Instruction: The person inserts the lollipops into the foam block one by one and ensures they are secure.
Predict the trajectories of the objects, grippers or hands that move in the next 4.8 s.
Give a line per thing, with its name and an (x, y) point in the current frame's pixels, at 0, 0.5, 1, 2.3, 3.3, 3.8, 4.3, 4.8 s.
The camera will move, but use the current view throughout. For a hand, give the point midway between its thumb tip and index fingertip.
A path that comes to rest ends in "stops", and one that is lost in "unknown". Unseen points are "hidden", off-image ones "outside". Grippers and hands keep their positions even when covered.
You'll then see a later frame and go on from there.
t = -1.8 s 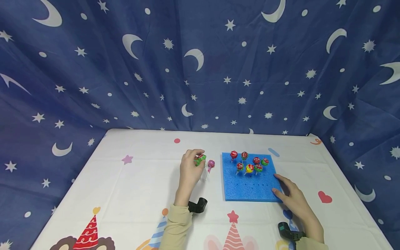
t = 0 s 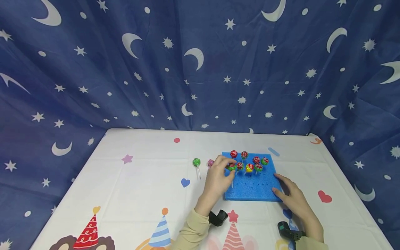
green and red wrapped lollipop: (232, 167) (238, 169) (248, 171) (267, 173) (271, 177) stops
left hand: (235, 166) (241, 169) (250, 171) (270, 174) (272, 177) stops

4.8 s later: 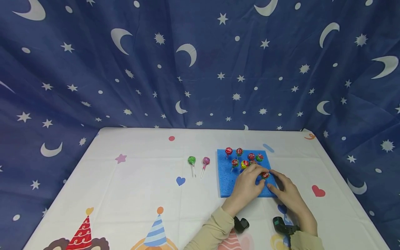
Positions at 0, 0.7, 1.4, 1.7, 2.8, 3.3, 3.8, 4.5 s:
left hand: (266, 175) (262, 175) (250, 172) (244, 169) (211, 156) (198, 153) (191, 156) (191, 157)

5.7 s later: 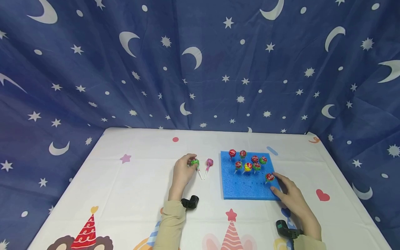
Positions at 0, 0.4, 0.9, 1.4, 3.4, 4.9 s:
green and red wrapped lollipop: (194, 163) (192, 163) (192, 162) (195, 161) (211, 162) (227, 166)
left hand: (196, 160) (194, 160) (193, 160) (198, 159) (214, 160) (230, 165)

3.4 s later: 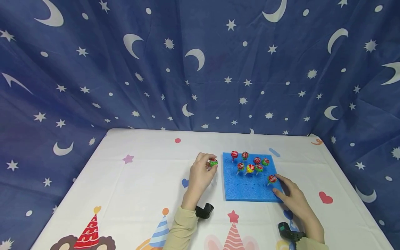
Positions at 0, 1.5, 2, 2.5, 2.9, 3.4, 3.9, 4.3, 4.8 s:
green and red wrapped lollipop: (213, 162) (229, 167) (236, 169) (243, 173) (252, 173) (255, 173) stops
left hand: (216, 161) (232, 166) (239, 169) (247, 173) (254, 173) (257, 174) stops

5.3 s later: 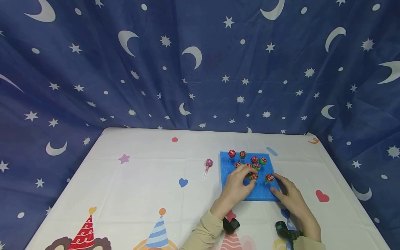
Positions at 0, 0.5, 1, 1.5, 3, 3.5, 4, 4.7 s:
left hand: (256, 177) (257, 177) (256, 178) (255, 178) (246, 172) (238, 167) (227, 163) (214, 160)

